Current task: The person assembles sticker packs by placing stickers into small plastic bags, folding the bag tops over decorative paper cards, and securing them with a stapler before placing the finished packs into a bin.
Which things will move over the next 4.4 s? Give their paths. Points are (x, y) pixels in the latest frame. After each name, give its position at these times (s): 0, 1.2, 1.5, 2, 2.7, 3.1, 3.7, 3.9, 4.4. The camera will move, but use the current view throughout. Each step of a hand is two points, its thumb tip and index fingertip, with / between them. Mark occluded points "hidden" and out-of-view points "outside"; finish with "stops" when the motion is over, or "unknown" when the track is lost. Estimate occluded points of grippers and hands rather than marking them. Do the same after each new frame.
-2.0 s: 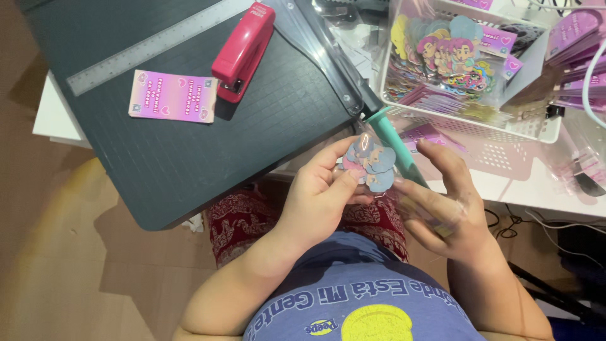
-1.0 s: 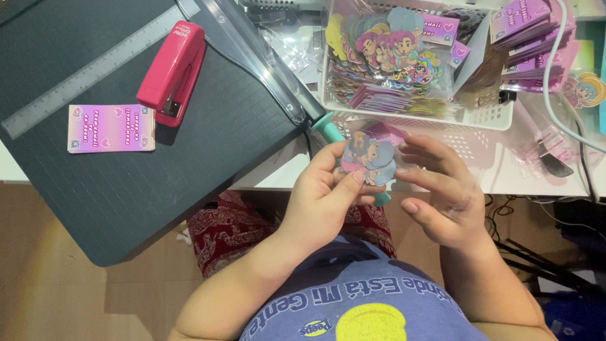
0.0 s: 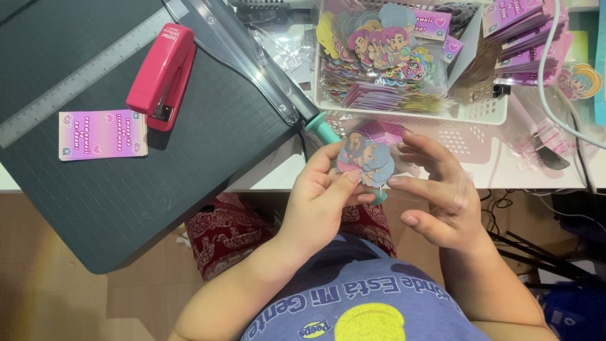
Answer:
bunch of blue-haired character stickers: (365, 161) (372, 163) (371, 162) (385, 183) (371, 217) (362, 240) hidden hidden hidden
small clear plastic bag: (428, 175) (439, 181) (437, 181) (425, 183) (409, 214) (401, 168) (415, 168) (417, 169) (427, 182)
left hand: (356, 171)/(355, 144) (365, 174)/(364, 146) (365, 176)/(364, 146) (370, 186)/(365, 162) (371, 221)/(383, 180) (376, 214)/(393, 185) (412, 196)/(423, 167) (411, 192)/(420, 175) (416, 188)/(407, 204)
right hand: (405, 216)/(391, 181) (420, 221)/(399, 184) (418, 220)/(397, 185) (426, 189)/(431, 185) (407, 224)/(404, 210) (416, 189)/(410, 188) (435, 176)/(429, 162) (433, 178)/(428, 168) (433, 189)/(437, 189)

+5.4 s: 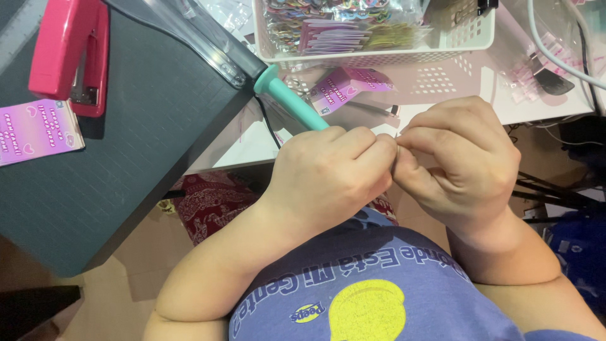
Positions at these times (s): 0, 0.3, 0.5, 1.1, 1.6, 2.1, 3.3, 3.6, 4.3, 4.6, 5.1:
small clear plastic bag: (392, 134) (398, 135) (401, 140) (387, 125) (390, 127) (386, 123) (404, 121) (401, 114) (404, 113) (389, 78) hidden
thin adhesive backing strip: hidden hidden hidden hidden hidden hidden (451, 117) (466, 110) (488, 117) hidden hidden
left hand: (382, 144)/(370, 165) (385, 146)/(379, 154) (387, 139)/(394, 125) (375, 144)/(384, 132) (380, 140)/(387, 134) (376, 132)/(384, 118) (399, 108)/(413, 91) (398, 86)/(406, 67) (385, 90)/(403, 80) (366, 87)/(385, 71) (160, 69)/(89, 20)
right hand: (399, 135)/(403, 143) (404, 136)/(413, 149) (413, 133)/(418, 142) (394, 135)/(396, 132) (400, 124)/(402, 135) (394, 137)/(402, 122) (475, 112)/(475, 116) (477, 98)/(474, 101) (501, 131)/(485, 124) (473, 169)/(485, 117) (456, 147)/(506, 88)

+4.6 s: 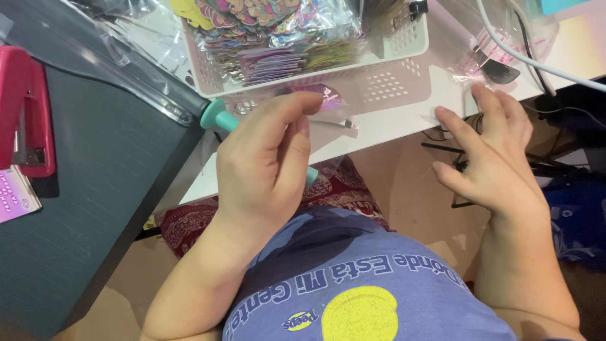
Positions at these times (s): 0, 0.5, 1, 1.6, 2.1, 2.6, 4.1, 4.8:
bunch of blue-haired character stickers: hidden (104, 168) (134, 159) (138, 148) stops
pink printed header card: (9, 195) (9, 195) (9, 195) (9, 195) (68, 225) (69, 210) (369, 192) (357, 188)
stack of pink printed cards: (11, 196) (11, 196) (11, 196) (11, 196) (61, 231) (44, 224) stops
left hand: (299, 121)/(315, 103) (89, 135)/outside (164, 133)/(142, 123) (95, 196)/(27, 180) (107, 258)/(96, 245) (64, 238)/(36, 243) (327, 187)/(330, 169) (345, 211)/(343, 175)
right hand: (438, 167)/(442, 115) (416, 150)/(450, 91) (324, 178)/(313, 149) (340, 172)/(333, 156) (352, 187)/(345, 174) (349, 193)/(340, 181) (413, 194)/(383, 184) (375, 195)/(380, 184)

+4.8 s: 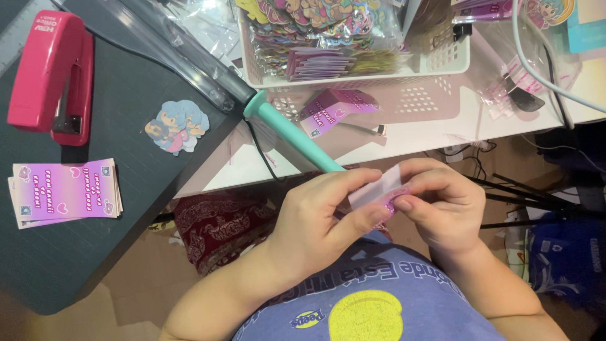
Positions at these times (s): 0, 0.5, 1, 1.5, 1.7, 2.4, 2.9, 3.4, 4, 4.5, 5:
pink printed header card: (378, 194) (385, 212) (386, 214) (385, 216) (389, 210) (387, 216) (389, 215) (385, 214) (375, 220) (366, 200) (363, 195)
left hand: (381, 210)/(377, 177) (381, 205)/(381, 193) (381, 209)/(381, 201) (383, 210)/(384, 197) (375, 209)/(377, 196) (367, 209)/(371, 199) (369, 220)/(372, 192) (365, 214)/(370, 199) (368, 211)/(368, 206) (349, 197)/(348, 188) (343, 195)/(339, 184)
right hand: (399, 202)/(405, 192) (401, 201)/(410, 180) (403, 202)/(408, 181) (404, 199)/(417, 178) (411, 195)/(426, 177) (409, 197)/(426, 162) (416, 192)/(434, 169) (413, 192)/(432, 174) (398, 201)/(417, 182) (379, 208)/(371, 201) (384, 204)/(381, 199)

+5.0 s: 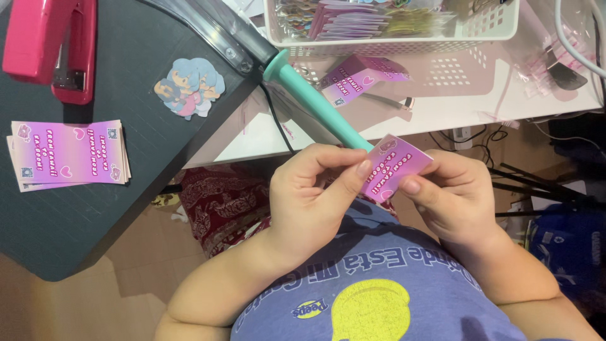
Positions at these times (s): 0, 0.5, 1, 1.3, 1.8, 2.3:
pink printed header card: (393, 169) (402, 169) (366, 200) (371, 207) (345, 215) (305, 230)
left hand: (366, 170)/(362, 158) (380, 184)/(366, 173) (382, 194)/(373, 193) (378, 192)/(368, 195) (343, 202)/(336, 209) (276, 246)/(279, 245)
right hand: (408, 182)/(403, 177) (428, 163)/(426, 160) (384, 200)/(381, 204) (379, 197)/(378, 200) (352, 199)/(357, 205) (332, 236)/(323, 213)

